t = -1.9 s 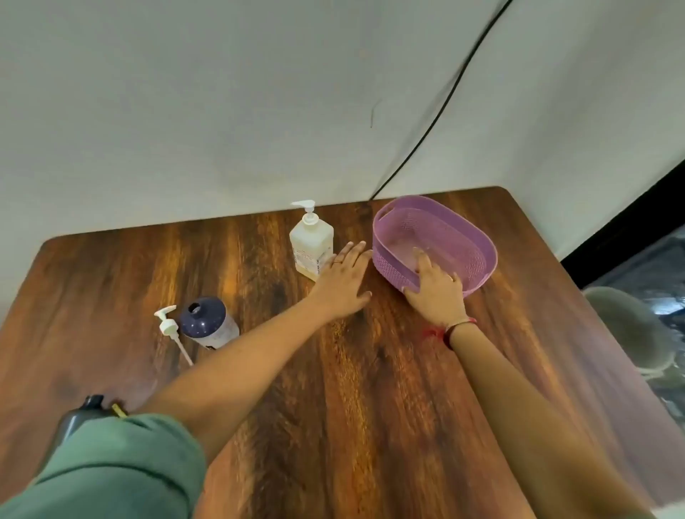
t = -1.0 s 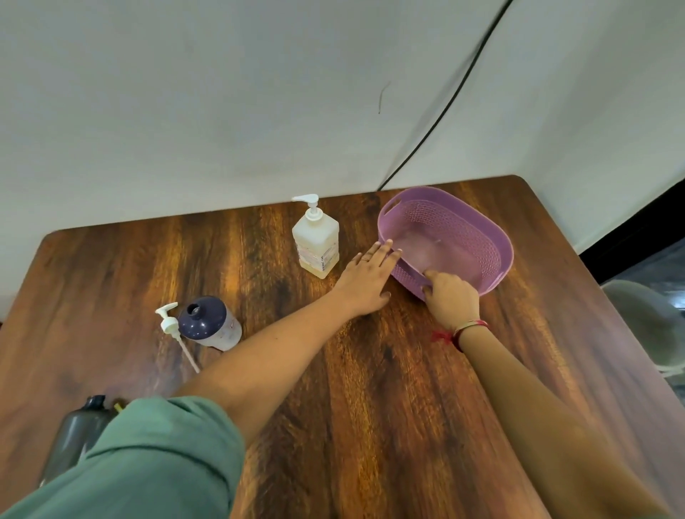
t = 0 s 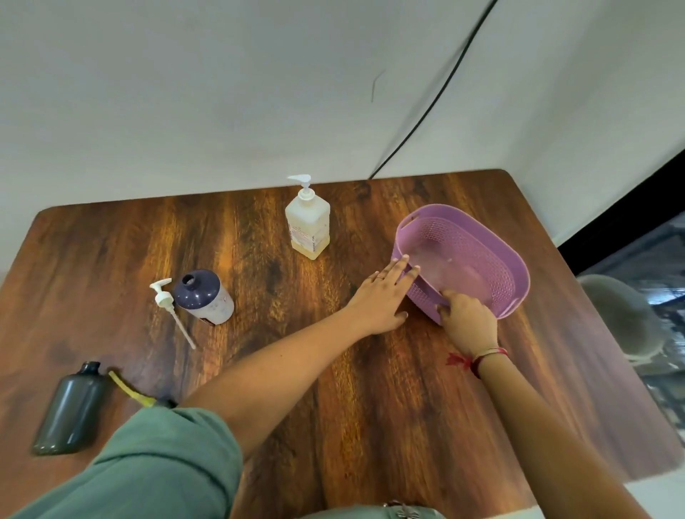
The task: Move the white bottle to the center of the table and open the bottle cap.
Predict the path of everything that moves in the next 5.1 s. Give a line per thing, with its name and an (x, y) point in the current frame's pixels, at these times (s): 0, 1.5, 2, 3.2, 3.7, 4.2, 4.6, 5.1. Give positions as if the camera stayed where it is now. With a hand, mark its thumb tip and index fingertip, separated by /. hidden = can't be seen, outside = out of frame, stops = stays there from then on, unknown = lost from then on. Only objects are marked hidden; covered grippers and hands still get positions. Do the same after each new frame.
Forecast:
white pump bottle: (308, 224) (310, 223) (321, 271) (333, 343) (335, 342) (328, 346) (326, 349) (332, 343)
left hand: (406, 311)/(415, 263) (315, 243)/(294, 223) (328, 292)/(306, 273) (334, 373)/(321, 322) (340, 371)/(331, 327) (326, 362)/(313, 318) (309, 357)/(286, 311) (220, 305)/(164, 288)
right hand: (442, 303)/(438, 294) (299, 236)/(320, 211) (310, 287)/(334, 259) (314, 355)/(342, 309) (317, 353)/(340, 311) (317, 352)/(345, 312) (302, 358)/(362, 300) (319, 347)/(354, 310)

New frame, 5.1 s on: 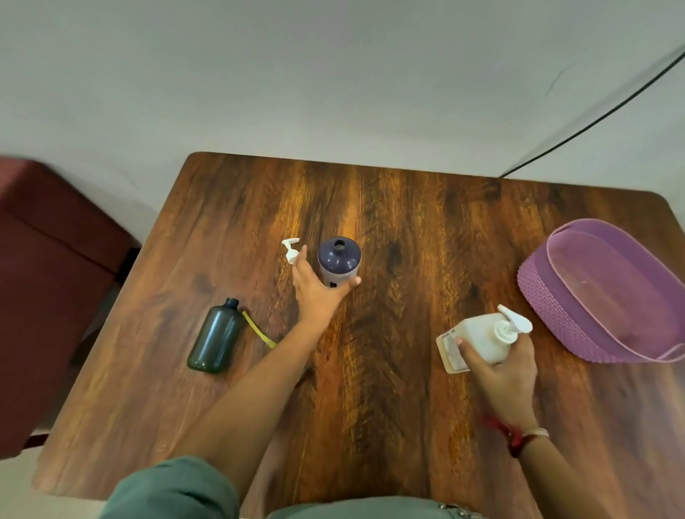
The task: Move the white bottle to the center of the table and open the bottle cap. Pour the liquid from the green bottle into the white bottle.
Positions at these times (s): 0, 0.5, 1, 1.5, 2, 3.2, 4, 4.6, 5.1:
white pump bottle: (477, 340) (475, 340) (477, 344) (477, 352) (477, 358) (471, 384) (475, 405) (470, 409) (455, 421)
navy-topped bottle with white label: (339, 262) (339, 261) (371, 275) (385, 325) stops
dark green bottle: (216, 337) (216, 337) (216, 337) (216, 337) (200, 345) (415, 384) (403, 374) (416, 398) (412, 437)
left hand: (359, 276)/(306, 248) (361, 275)/(330, 250) (388, 286)/(361, 252) (354, 304)/(330, 275) (251, 315)/(203, 305) (438, 377)/(420, 330) (424, 386)/(386, 345) (423, 407)/(411, 363) (430, 458)/(405, 382)
right hand: (461, 341)/(502, 313) (463, 342)/(502, 314) (462, 348)/(506, 318) (460, 356)/(503, 322) (460, 360)/(504, 328) (462, 392)/(486, 347) (501, 363)/(509, 337) (471, 376)/(509, 358) (458, 379)/(491, 370)

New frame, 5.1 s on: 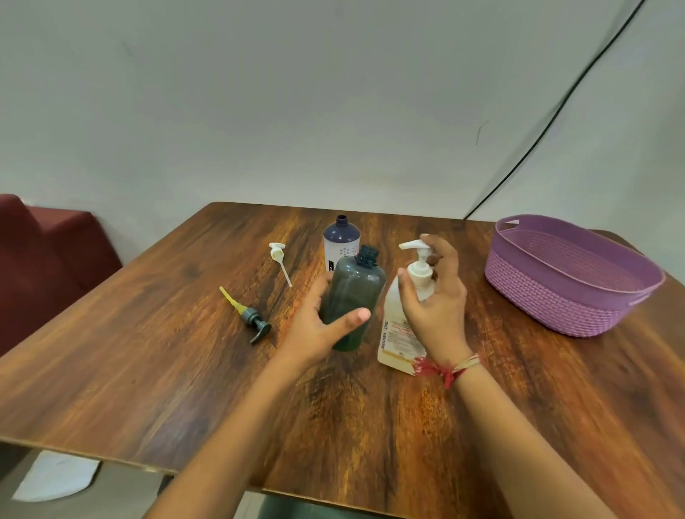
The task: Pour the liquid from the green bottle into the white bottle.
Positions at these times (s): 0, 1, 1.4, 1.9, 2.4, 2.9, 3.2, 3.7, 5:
white pump bottle: (406, 319) (399, 325) (398, 325) (395, 324) stops
dark green bottle: (352, 299) (345, 300) (351, 289) (349, 280) stops
left hand: (368, 310)/(352, 271) (329, 276)/(343, 286) (337, 268)/(349, 279) (333, 262)/(346, 274) stops
right hand: (403, 271)/(424, 237) (392, 278)/(412, 240) (392, 281)/(412, 241) (390, 280)/(408, 250) (389, 280)/(407, 250) (390, 281)/(408, 251) (389, 278)/(406, 250) (389, 278)/(408, 251) (389, 277)/(408, 242)

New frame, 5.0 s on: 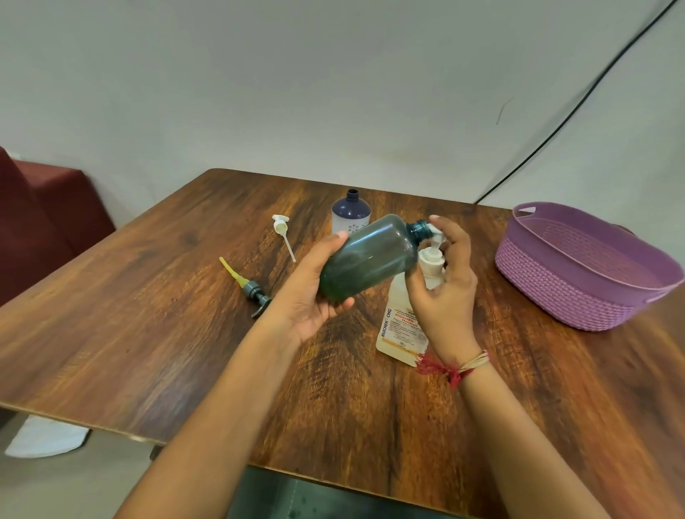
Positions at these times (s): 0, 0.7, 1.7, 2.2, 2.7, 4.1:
left hand: (351, 238)/(359, 252) (351, 238)/(358, 249) (348, 236)/(361, 245) (345, 238)/(353, 240) (349, 236)/(356, 242) (350, 227)/(357, 231)
right hand: (405, 257)/(431, 221) (406, 257)/(431, 233) (406, 255)/(429, 234) (407, 256)/(430, 235) (408, 254)/(430, 233) (460, 221)/(442, 197)

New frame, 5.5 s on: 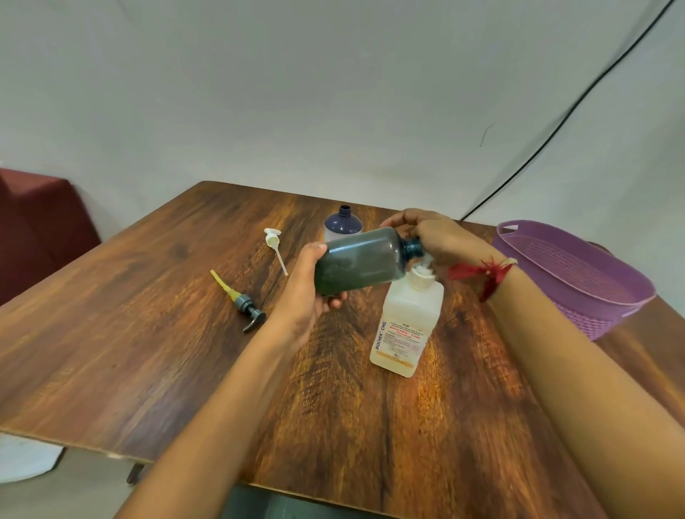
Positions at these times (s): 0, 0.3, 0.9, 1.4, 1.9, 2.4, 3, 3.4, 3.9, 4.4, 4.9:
left hand: (326, 246)/(345, 252) (323, 242)/(342, 241) (312, 236)/(347, 239) (319, 231)/(347, 246) (316, 241)/(344, 238) (310, 242)/(342, 238) (306, 241)/(341, 239) (304, 233)/(342, 234) (311, 240)/(346, 237) stops
right hand: (402, 231)/(382, 234) (402, 236)/(384, 242) (410, 239)/(389, 241) (406, 238)/(385, 240) (416, 239)/(395, 246) (410, 240)/(387, 240) (406, 238)/(383, 237) (402, 234)/(380, 232) (402, 238)/(381, 240) (407, 244)/(381, 244) (404, 236)/(382, 234)

